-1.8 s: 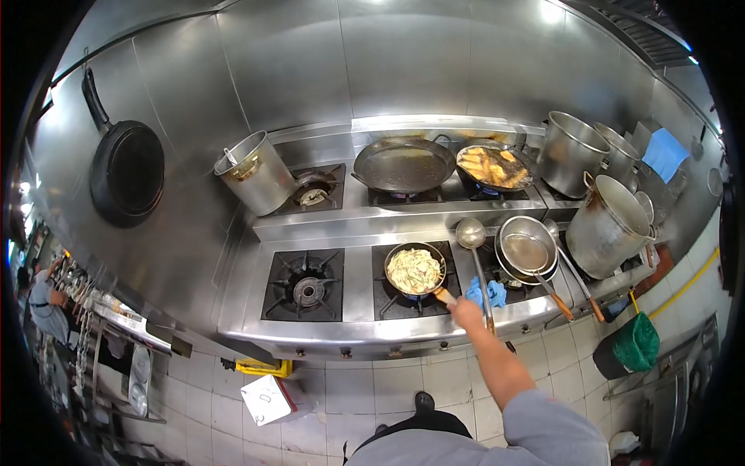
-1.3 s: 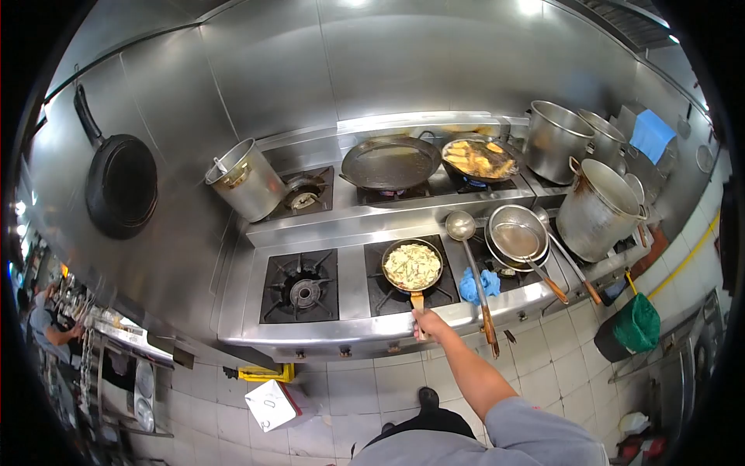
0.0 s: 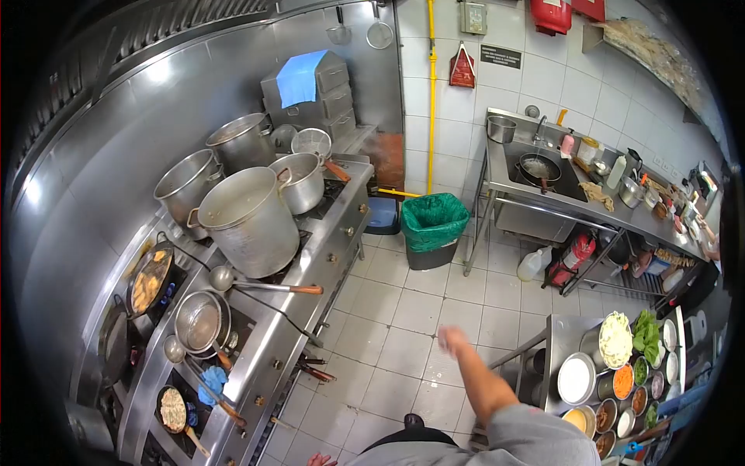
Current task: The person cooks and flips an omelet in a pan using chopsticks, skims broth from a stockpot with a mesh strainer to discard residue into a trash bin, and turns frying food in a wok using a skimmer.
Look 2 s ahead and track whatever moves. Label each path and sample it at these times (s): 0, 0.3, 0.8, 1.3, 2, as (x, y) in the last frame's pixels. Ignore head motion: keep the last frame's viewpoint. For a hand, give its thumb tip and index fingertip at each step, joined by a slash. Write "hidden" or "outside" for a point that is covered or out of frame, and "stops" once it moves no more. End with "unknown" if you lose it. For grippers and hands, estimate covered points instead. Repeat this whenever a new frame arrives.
left hand: (318, 455)/(325, 453) (330, 440)/(333, 439) unknown
right hand: (440, 328)/(440, 334) (451, 241)/(457, 239) unknown

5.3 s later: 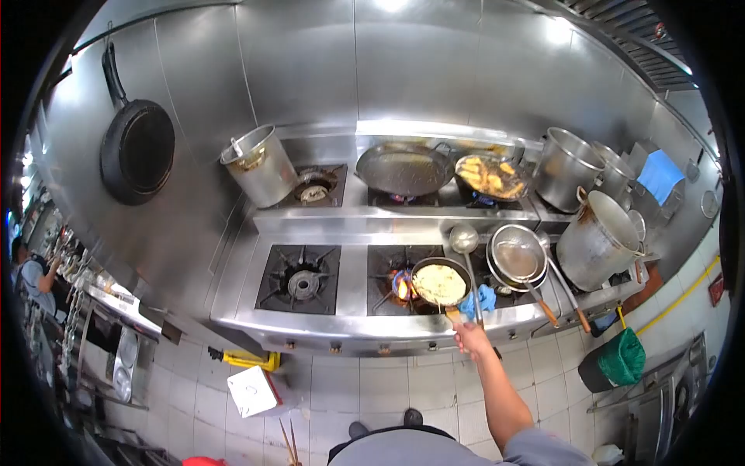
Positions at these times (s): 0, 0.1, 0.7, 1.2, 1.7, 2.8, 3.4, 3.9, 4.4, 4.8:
small frying pan with wooden handle and omelet: hidden (436, 297) (414, 278) stops
long wooden chopstick: hidden (286, 443) (291, 405) (386, 318) (401, 284) (401, 290) (399, 299) (388, 283) stops
long wooden chopstick: hidden (293, 443) (301, 410) (396, 319) (439, 276) (442, 289) (451, 289) (441, 277) (432, 272) (433, 272)

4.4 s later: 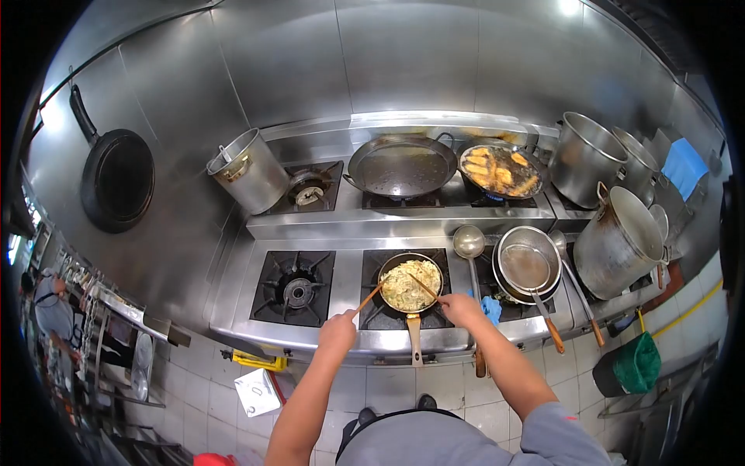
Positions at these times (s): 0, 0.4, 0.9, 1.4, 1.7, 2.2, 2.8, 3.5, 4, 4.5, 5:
long wooden chopstick: (370, 296) (373, 297) (370, 303) (378, 312) (378, 313) (409, 307) (392, 313) (405, 299) (410, 297) (418, 306) (409, 310)
long wooden chopstick: (425, 288) (425, 288) (427, 300) (432, 315) (443, 316) (453, 310) (450, 315) (457, 298) (456, 293) (453, 311) (460, 307)
left hand: (349, 321)/(352, 314) (353, 318)/(356, 312) (348, 324)/(350, 318) (351, 333)/(353, 328) (353, 330)/(356, 326) (379, 323)/(382, 321) (362, 332)/(365, 327) (379, 321)/(381, 315) (386, 316)/(387, 311) (391, 324)/(394, 318) (376, 330)/(379, 326)
right hand: (443, 303)/(438, 298) (443, 305)/(439, 298) (446, 315)/(441, 310) (454, 331)/(449, 323) (467, 332)/(462, 325) (476, 325)/(470, 319) (472, 327)/(466, 322) (474, 317)/(469, 312) (470, 310)/(465, 303) (469, 325)/(464, 320) (478, 321)/(473, 316)

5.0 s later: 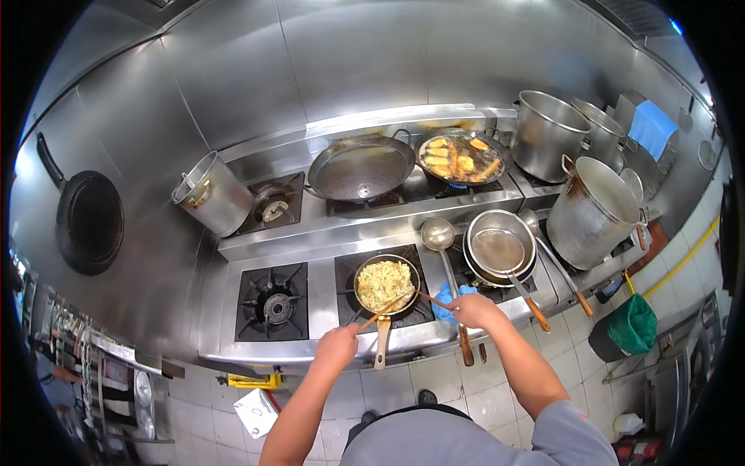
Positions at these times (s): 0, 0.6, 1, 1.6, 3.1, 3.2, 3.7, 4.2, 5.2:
long wooden chopstick: (383, 311) (357, 310) (356, 316) (313, 377) (292, 363) (291, 365) (287, 367) (291, 361) (298, 359)
long wooden chopstick: (434, 301) (407, 293) (403, 321) (318, 334) (296, 360) (295, 362) (290, 362) (296, 354) (303, 351)
long metal ladle with wooden handle: (453, 287) hidden hidden (454, 291) (482, 202) (487, 203) (490, 229) (422, 325) (424, 328)
left hand: (353, 335)/(356, 330) (333, 338)/(334, 330) (342, 350)/(341, 344) (323, 373)/(331, 368) (316, 403)/(323, 397) (315, 402)/(322, 396) (308, 400)/(311, 392) (313, 396)/(312, 384) (319, 395)/(319, 383)
right hand: (455, 312)/(450, 307) (432, 309)/(426, 304) (417, 341)/(419, 332) (456, 342)/(463, 335) (485, 226)/(484, 230) (489, 222)/(488, 227) (514, 265)/(508, 263) (461, 370)/(455, 362) (472, 383)/(468, 365)

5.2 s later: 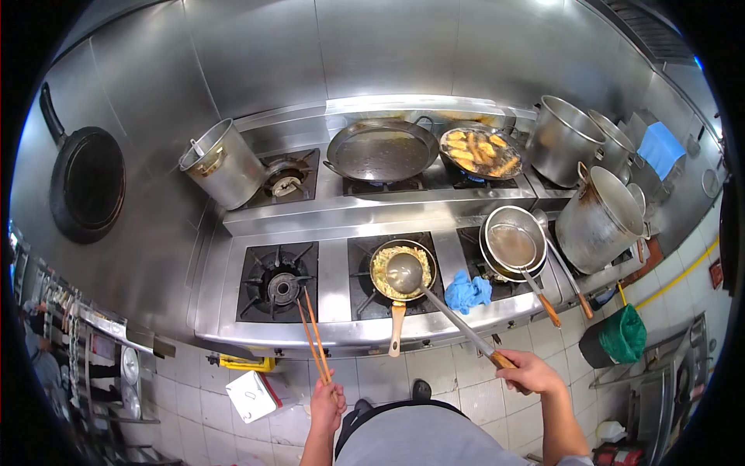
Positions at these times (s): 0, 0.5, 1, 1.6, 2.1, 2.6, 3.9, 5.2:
long wooden chopstick: (312, 344) (324, 340) (322, 345) (310, 358) (294, 369) (303, 362) (311, 363) (310, 365)
long wooden chopstick: (318, 336) (330, 336) (328, 339) (315, 350) (298, 362) (307, 355) (317, 357) (316, 357)
long metal ladle with wooden handle: (451, 316) (455, 296) (469, 281) stops
left hand: (333, 383)/(333, 370) (340, 378)/(343, 368) (338, 382)/(342, 373) (328, 394)/(331, 385) (314, 403)/(317, 395) (319, 400)/(323, 392) (326, 402)/(329, 393) (325, 402)/(327, 394)
right hand: (498, 372)/(492, 354) (493, 357)/(494, 332) (481, 330)/(480, 317) (395, 323)/(387, 332) (441, 297)/(450, 295) (406, 318)/(411, 325) (438, 300)/(449, 299) (393, 324)/(396, 329)

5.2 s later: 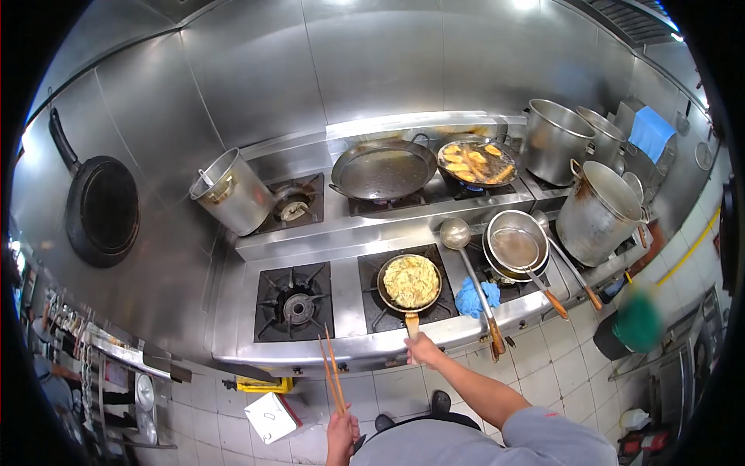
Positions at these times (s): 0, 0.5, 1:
right hand: (408, 332)/(410, 337) (439, 314)/(448, 315) (413, 329)/(417, 333)

